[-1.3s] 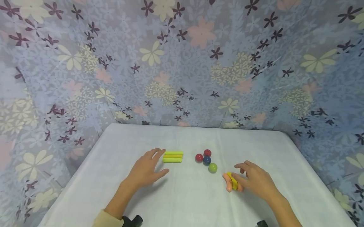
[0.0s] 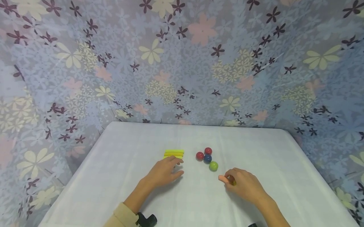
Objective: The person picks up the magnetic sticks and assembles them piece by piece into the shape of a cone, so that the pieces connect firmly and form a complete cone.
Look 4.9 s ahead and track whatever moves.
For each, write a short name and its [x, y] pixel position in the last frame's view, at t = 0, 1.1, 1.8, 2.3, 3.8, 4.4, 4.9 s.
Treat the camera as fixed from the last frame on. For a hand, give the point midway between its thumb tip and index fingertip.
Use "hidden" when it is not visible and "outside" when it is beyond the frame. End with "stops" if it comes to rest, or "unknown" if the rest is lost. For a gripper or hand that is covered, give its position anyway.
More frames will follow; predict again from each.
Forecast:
green magnetic ball: [213, 166] [213, 166] [213, 166] [213, 166] [202, 172] [201, 178] [201, 179]
curved orange magnetic stick: [225, 180] [226, 178] [226, 180] [226, 181] [222, 178] [215, 177] [213, 179]
left hand: [187, 167] [190, 168] [210, 164] [219, 164] [208, 173] [206, 178] [206, 179]
right hand: [227, 179] [229, 178] [228, 181] [228, 181] [225, 177] [219, 179] [217, 180]

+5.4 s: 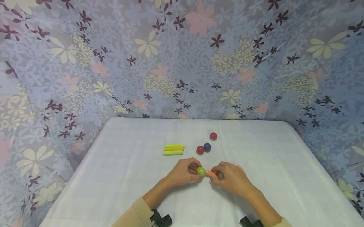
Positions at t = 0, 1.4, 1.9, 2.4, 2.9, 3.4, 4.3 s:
green magnetic ball: [201, 172] [199, 180] [199, 179] [198, 182] [194, 183] [192, 182] [192, 180]
curved orange magnetic stick: [213, 175] [207, 172] [208, 171] [206, 170] [203, 169] [199, 167] [198, 166]
left hand: [206, 171] [205, 179] [205, 180] [207, 171] [205, 171] [203, 168] [202, 167]
right hand: [213, 174] [213, 170] [212, 170] [211, 170] [209, 168] [214, 157] [212, 149]

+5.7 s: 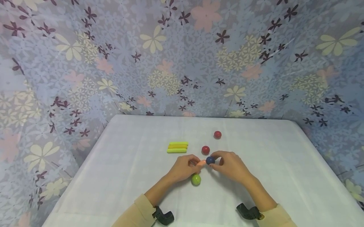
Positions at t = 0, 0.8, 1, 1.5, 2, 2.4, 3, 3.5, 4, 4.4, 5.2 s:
green magnetic ball: [196, 180] [197, 182] [197, 182] [197, 181] [197, 182] [197, 182] [197, 182] [197, 183] [194, 187] [193, 191] [193, 191]
blue magnetic ball: [210, 161] [207, 161] [208, 161] [208, 161] [207, 161] [207, 161] [207, 161] [208, 162] [204, 164] [196, 165] [195, 164]
curved orange magnetic stick: [200, 165] [198, 165] [198, 165] [198, 165] [197, 165] [198, 165] [198, 166] [198, 167] [194, 173] [189, 183] [189, 183]
curved yellow magnetic stick: [242, 172] [242, 172] [242, 172] [240, 171] [238, 169] [229, 166] [220, 166] [219, 166] [214, 167] [206, 166] [208, 169]
right hand: [214, 161] [231, 160] [238, 161] [240, 167] [238, 167] [232, 165] [223, 165] [221, 166] [217, 166] [211, 165] [210, 166]

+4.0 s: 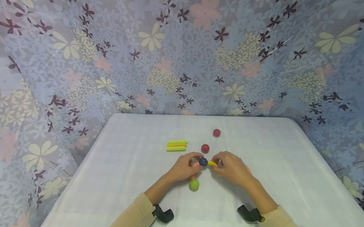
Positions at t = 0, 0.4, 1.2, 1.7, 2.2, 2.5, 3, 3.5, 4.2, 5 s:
blue magnetic ball: [203, 162] [195, 163] [194, 163] [191, 161] [188, 159] stops
red magnetic ball: [205, 148] [205, 148] [205, 148] [205, 148] [206, 148] [210, 152] [214, 162] [211, 162] stops
curved orange magnetic stick: [193, 172] [188, 181] [188, 181] [187, 180] [186, 179] [186, 179] stops
curved yellow magnetic stick: [214, 165] [206, 164] [208, 167] [205, 163] [202, 160] [201, 160] [200, 157] [199, 156] stops
curved orange magnetic stick: [249, 169] [249, 169] [249, 169] [249, 169] [249, 169] [249, 169] [249, 169] [249, 169] [243, 169] [238, 169]
left hand: [207, 161] [207, 162] [208, 164] [205, 161] [202, 159] [201, 159] [200, 157] stops
right hand: [216, 164] [210, 163] [210, 164] [214, 152] [210, 148] [213, 152] [218, 163] [214, 163] [235, 161] [237, 166]

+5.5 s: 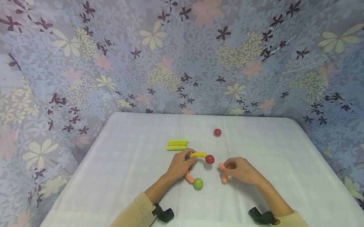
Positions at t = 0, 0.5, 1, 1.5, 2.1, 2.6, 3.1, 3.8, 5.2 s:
green magnetic ball: [198, 183] [198, 183] [198, 183] [198, 182] [210, 182] [214, 181] stops
blue magnetic ball: [188, 156] [187, 157] [187, 157] [187, 156] [190, 165] [193, 172] stops
curved orange magnetic stick: [188, 177] [188, 177] [189, 176] [188, 177] [197, 181] [200, 182] stops
curved orange magnetic stick: [225, 173] [218, 174] [214, 173] [211, 173] [216, 170] [216, 168] stops
straight lime magnetic stick: [176, 148] [176, 148] [176, 148] [176, 148] [176, 148] [176, 148] [176, 148] [176, 148] [191, 158]
left hand: [201, 155] [200, 154] [201, 154] [200, 154] [200, 158] [200, 160] [199, 160] [180, 146] [196, 158]
right hand: [225, 169] [219, 170] [217, 169] [213, 171] [218, 166] [218, 162] stops

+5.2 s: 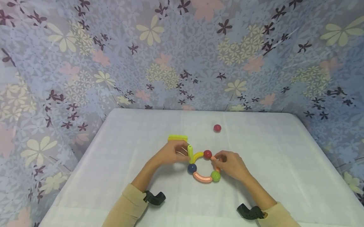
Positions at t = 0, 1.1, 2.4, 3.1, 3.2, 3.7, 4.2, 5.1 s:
green magnetic ball: [216, 177] [215, 179] [216, 171] [215, 171] [215, 171] [214, 168] [212, 164] [212, 162]
blue magnetic ball: [192, 168] [193, 169] [193, 174] [193, 176] [193, 176] [193, 179] [196, 179] [199, 179]
red magnetic ball: [208, 154] [209, 156] [200, 154] [198, 155] [198, 155] [194, 156] stops
curved orange magnetic stick: [202, 179] [201, 180] [206, 180] [205, 181] [205, 181] [207, 180] [209, 177] [210, 175]
curved yellow magnetic stick: [197, 156] [199, 156] [193, 159] [191, 159] [191, 159] [187, 166] [187, 168] [189, 169]
curved orange magnetic stick: [216, 163] [217, 166] [210, 159] [209, 160] [209, 160] [206, 158] [203, 156] [202, 155]
straight lime magnetic stick: [191, 154] [192, 159] [191, 165] [189, 167] [189, 167] [191, 170] [194, 171] [195, 170]
straight yellow magnetic stick: [177, 139] [177, 139] [179, 141] [178, 142] [178, 142] [178, 143] [179, 138] [191, 146]
left hand: [195, 155] [197, 166] [182, 142] [181, 143] [181, 143] [180, 143] [182, 140] [195, 146]

